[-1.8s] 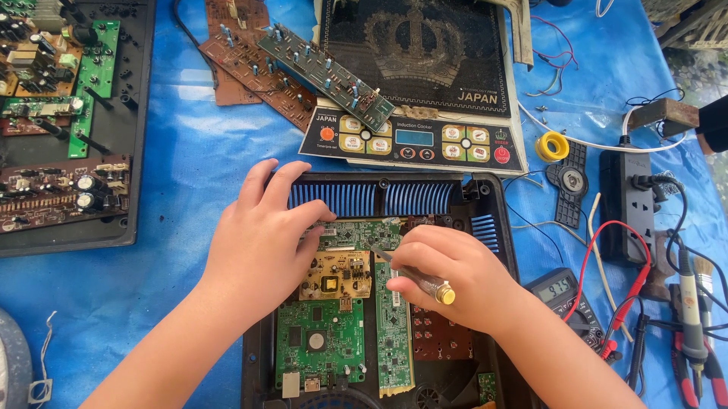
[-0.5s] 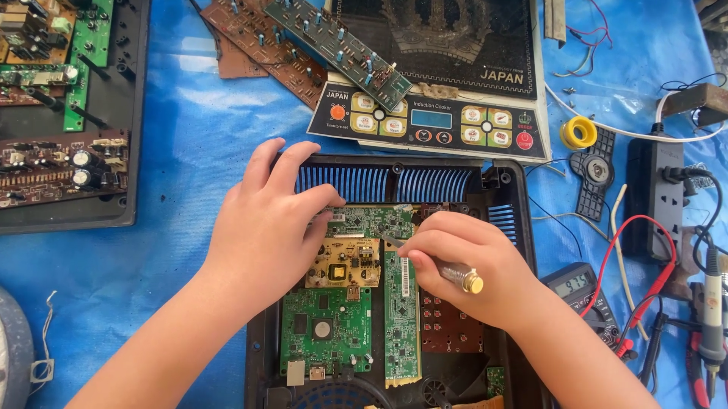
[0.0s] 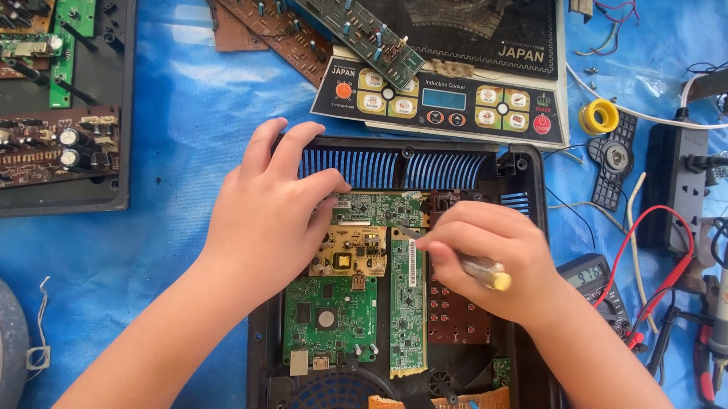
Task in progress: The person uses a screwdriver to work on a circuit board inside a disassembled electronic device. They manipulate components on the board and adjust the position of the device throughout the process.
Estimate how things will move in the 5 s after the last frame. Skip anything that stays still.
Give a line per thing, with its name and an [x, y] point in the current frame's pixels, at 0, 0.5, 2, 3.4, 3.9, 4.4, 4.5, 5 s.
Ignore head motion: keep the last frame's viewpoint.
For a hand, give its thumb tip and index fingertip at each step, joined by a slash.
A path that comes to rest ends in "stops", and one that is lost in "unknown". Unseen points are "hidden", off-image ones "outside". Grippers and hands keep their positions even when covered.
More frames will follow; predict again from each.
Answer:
clear-handled tester screwdriver with gold cap: [464, 260] [435, 280] [433, 278] [429, 281] [436, 280] [442, 280] stops
left hand: [319, 195]/[333, 194] [330, 194]/[327, 198] [338, 255]/[320, 261] [341, 254]/[321, 264] [341, 259]/[320, 258] stops
right hand: [432, 244]/[424, 249] [410, 283]/[409, 276] [413, 283]/[421, 279] [407, 291]/[413, 286] [415, 292]/[422, 286] [430, 297]/[430, 286] [428, 294]/[429, 286] [425, 294]/[430, 287]

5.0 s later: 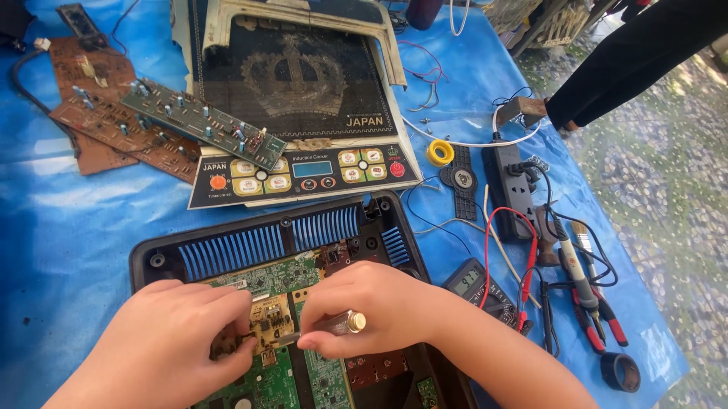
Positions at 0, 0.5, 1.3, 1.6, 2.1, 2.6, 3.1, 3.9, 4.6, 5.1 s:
clear-handled tester screwdriver with gold cap: [320, 332] [326, 320] stops
left hand: [250, 340]/[223, 343] [245, 342]/[222, 342] [245, 340]/[220, 343] [243, 340]/[218, 341] [246, 340]/[221, 343] [237, 330]/[227, 340] [235, 330]/[226, 337] [241, 333]/[223, 344] [241, 350]/[220, 343] [239, 352]/[226, 334]
right hand: [305, 346]/[314, 338] [318, 334]/[316, 331] [317, 337]/[318, 332] stops

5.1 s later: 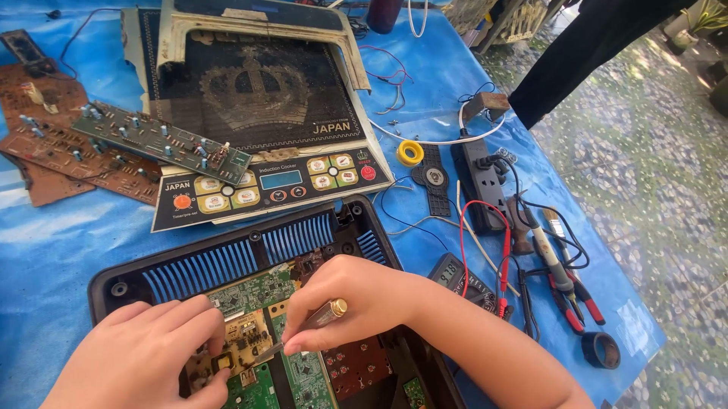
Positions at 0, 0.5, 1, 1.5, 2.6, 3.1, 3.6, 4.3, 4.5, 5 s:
clear-handled tester screwdriver with gold cap: [301, 332] [304, 331] [304, 330] [302, 331] [303, 331] [303, 331] [302, 331] [310, 318] [321, 301] [331, 328]
left hand: [218, 374]/[203, 358] [237, 380]/[204, 361] [206, 374]/[202, 373] [202, 375]/[201, 360] [208, 377]/[195, 366] [209, 369]/[194, 368] [206, 373]/[196, 366] [215, 342]/[209, 365] [226, 322]/[215, 333] [244, 346]/[234, 361]
right hand: [295, 354]/[289, 347] [296, 353]/[290, 344] [297, 352]/[291, 343] [296, 349]/[289, 343] [295, 350]/[288, 343] [295, 350]/[291, 343] [296, 348]/[289, 342] [296, 334]/[297, 329] [308, 308]/[314, 311] [322, 334]/[326, 343]

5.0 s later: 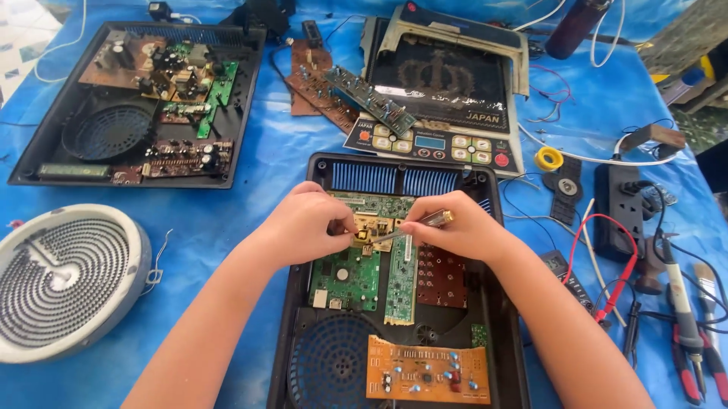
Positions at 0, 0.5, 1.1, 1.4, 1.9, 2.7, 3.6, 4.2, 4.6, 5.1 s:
clear-handled tester screwdriver with gold cap: [412, 227] [397, 259] [384, 278] [384, 279] [382, 281] [389, 277] [376, 285] [379, 286] [383, 286] [369, 302]
left hand: [350, 234]/[342, 240] [322, 259]/[317, 261] [317, 268]/[311, 272] [312, 263]/[309, 273] [316, 273]/[310, 270] [317, 274]/[310, 272] [307, 276]/[307, 269] stops
right hand: [405, 229]/[406, 236] [385, 258]/[384, 267] [374, 276]/[379, 286] [375, 280]/[376, 287] [377, 279]/[379, 288] [381, 266]/[380, 284] [368, 285]/[363, 293] [376, 289]/[360, 280] [379, 284]/[366, 281] [366, 297]/[352, 296]

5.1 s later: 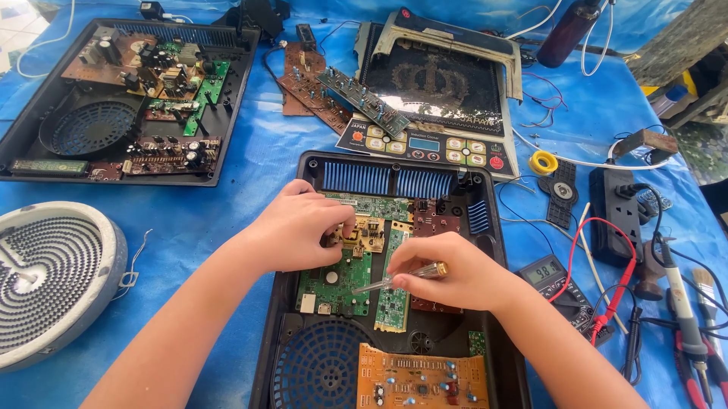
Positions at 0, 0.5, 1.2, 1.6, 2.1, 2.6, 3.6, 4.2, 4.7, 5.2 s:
clear-handled tester screwdriver with gold cap: [399, 279] [396, 285] [389, 285] [382, 292] [382, 293] [381, 295] [385, 290] stops
right hand: [396, 274]/[382, 271] [391, 286]/[381, 283] [389, 289]/[376, 280] [383, 301]/[369, 285] [383, 301]/[368, 287] [382, 303]/[367, 290] [383, 299]/[369, 284] [385, 296]/[369, 287] [388, 293]/[376, 291] [392, 292]/[377, 292]

